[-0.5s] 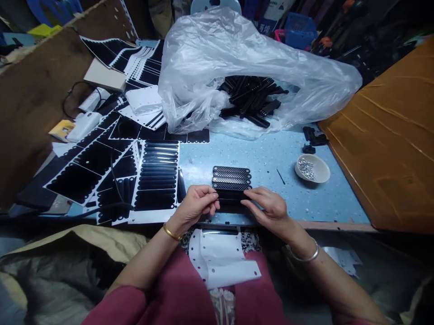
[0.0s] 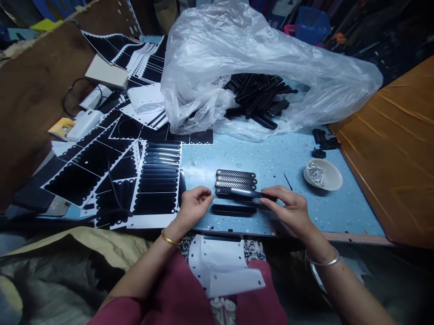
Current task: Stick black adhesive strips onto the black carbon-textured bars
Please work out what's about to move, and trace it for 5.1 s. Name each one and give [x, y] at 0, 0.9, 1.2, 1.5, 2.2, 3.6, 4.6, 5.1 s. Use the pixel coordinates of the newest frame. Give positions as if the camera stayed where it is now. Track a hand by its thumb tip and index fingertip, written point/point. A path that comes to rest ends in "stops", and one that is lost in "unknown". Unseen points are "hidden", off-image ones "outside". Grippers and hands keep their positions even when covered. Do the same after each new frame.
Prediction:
white backing sheet: [224, 267] [224, 267] [224, 267] [224, 267] [224, 267] [224, 267] [224, 267] [221, 277]
black adhesive strip: [247, 193] [231, 194] [230, 194] [230, 195] [230, 195] [231, 195] [237, 198] [236, 200]
black carbon-textured bar: [232, 192] [232, 192] [232, 192] [233, 195] [233, 196] [230, 197] [236, 199] [237, 201]
left hand: [212, 196]/[212, 195] [216, 197]/[219, 191] [216, 198]/[219, 192] [216, 198]/[219, 193] [216, 198]/[219, 193] [217, 191]/[218, 194] [216, 191]/[217, 191] [208, 259]/[201, 271]
right hand: [261, 199]/[260, 195] [246, 199]/[245, 195] [244, 198]/[243, 194] [244, 198]/[243, 194] [245, 197]/[243, 195] [245, 198]/[243, 193] [268, 202]/[268, 201] [223, 297]/[222, 273]

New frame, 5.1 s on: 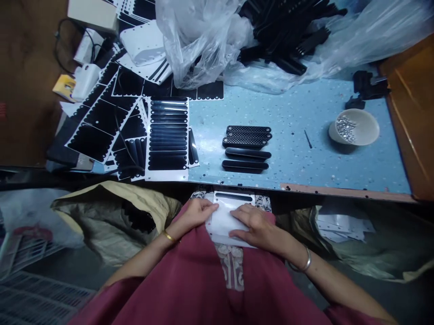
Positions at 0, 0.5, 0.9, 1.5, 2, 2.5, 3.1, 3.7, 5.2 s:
white backing sheet: [229, 221] [234, 231] [234, 230] [231, 217] [228, 208] stops
black adhesive strip: [235, 196] [226, 200] [227, 200] [272, 166] [251, 163] [247, 163] [257, 146] [256, 140] [241, 148]
left hand: [217, 207]/[211, 216] [225, 204]/[221, 208] [227, 208]/[225, 210] [226, 185]/[222, 193] [246, 170]/[238, 175] [240, 162]/[232, 169] [223, 146]/[223, 151] [222, 145]/[223, 138] [224, 150]/[228, 144]
right hand: [231, 233]/[230, 217] [228, 208]/[224, 199] [229, 204]/[227, 207] [279, 173]/[271, 168] [261, 178]/[262, 162] [265, 166]/[261, 160] [274, 151]/[271, 149] [273, 144]/[268, 141] [256, 148]/[250, 143]

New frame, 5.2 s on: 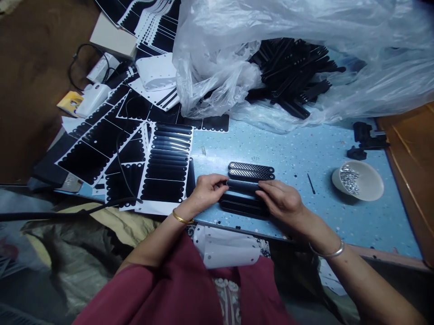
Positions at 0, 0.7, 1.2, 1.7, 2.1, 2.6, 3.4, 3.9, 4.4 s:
black adhesive strip: [243, 186] [243, 186] [244, 185] [244, 186] [249, 187] [249, 187] [266, 189] [258, 186] [255, 187]
black carbon-textured bar: [243, 187] [242, 187] [244, 187] [244, 188] [249, 188] [248, 188] [265, 191] [257, 188] [254, 188]
left hand: [226, 187]/[230, 181] [228, 181]/[231, 183] [229, 181]/[231, 183] [230, 181]/[231, 183] [229, 181]/[230, 183] [233, 187]/[233, 177] [261, 191]/[261, 193] [246, 188]/[247, 185] [241, 185]/[242, 185]
right hand: [260, 193]/[254, 186] [259, 192]/[253, 187] [260, 191]/[254, 185] [262, 191]/[256, 184] [279, 188]/[271, 183] [267, 196]/[269, 186] [315, 186]/[310, 186] [275, 193]/[275, 186] [267, 190]/[266, 185]

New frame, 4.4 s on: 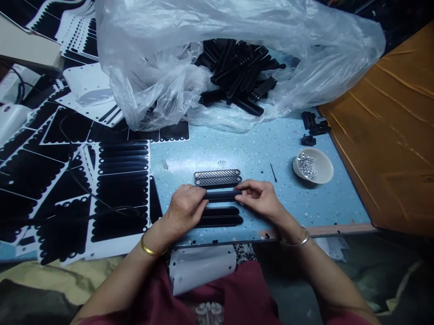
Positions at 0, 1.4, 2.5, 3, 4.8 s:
white backing sheet: [203, 268] [203, 268] [203, 268] [203, 268] [365, 271]
black adhesive strip: [222, 196] [220, 195] [219, 197] [218, 201] [216, 203]
black carbon-textured bar: [222, 198] [219, 197] [218, 200] [216, 206] [217, 205]
left hand: [206, 199]/[208, 197] [206, 199]/[206, 200] [205, 202]/[206, 202] [201, 203]/[204, 195] [150, 250]/[148, 231]
right hand: [234, 197]/[235, 191] [231, 193]/[233, 197] [224, 190]/[233, 203] [251, 198]/[249, 209] outside/[433, 321]

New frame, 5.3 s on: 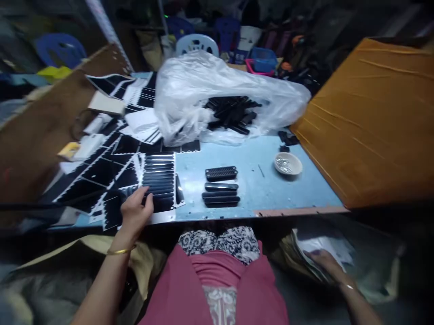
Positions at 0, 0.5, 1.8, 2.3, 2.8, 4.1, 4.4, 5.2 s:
black adhesive strip: hidden hidden [140, 229] [154, 223] [164, 206] [214, 182] [232, 166] [218, 169]
sheet of black adhesive strips: [159, 185] [160, 189] [156, 200] [165, 197] [171, 194] [169, 187] stops
left hand: [150, 194]/[149, 185] [170, 223]/[158, 195] [126, 233]/[130, 234] [146, 228]/[149, 226] [153, 220]/[155, 220] [202, 178]/[201, 184] [203, 179]/[203, 181] [209, 182]/[210, 178]

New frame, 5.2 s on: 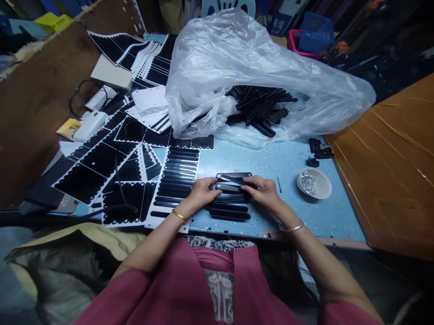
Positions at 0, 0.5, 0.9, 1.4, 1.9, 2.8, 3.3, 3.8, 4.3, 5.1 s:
black adhesive strip: [234, 181] [231, 199] [235, 189] [229, 189] [228, 188] [228, 188] [228, 187] [229, 187] stops
left hand: [220, 190]/[221, 185] [217, 191]/[220, 185] [215, 190]/[218, 184] [216, 190]/[218, 185] [216, 190]/[218, 185] [216, 184]/[218, 185] [217, 183]/[218, 185] [217, 184]/[218, 184] [217, 184]/[218, 185] [178, 192]/[181, 185]
right hand: [243, 187]/[243, 183] [240, 209]/[237, 206] [245, 193]/[243, 190] [239, 192]/[237, 190] [238, 191]/[236, 190] [238, 192]/[236, 188] [240, 190]/[238, 186] [241, 191]/[237, 186] [253, 191]/[251, 185] [252, 186]/[251, 184]

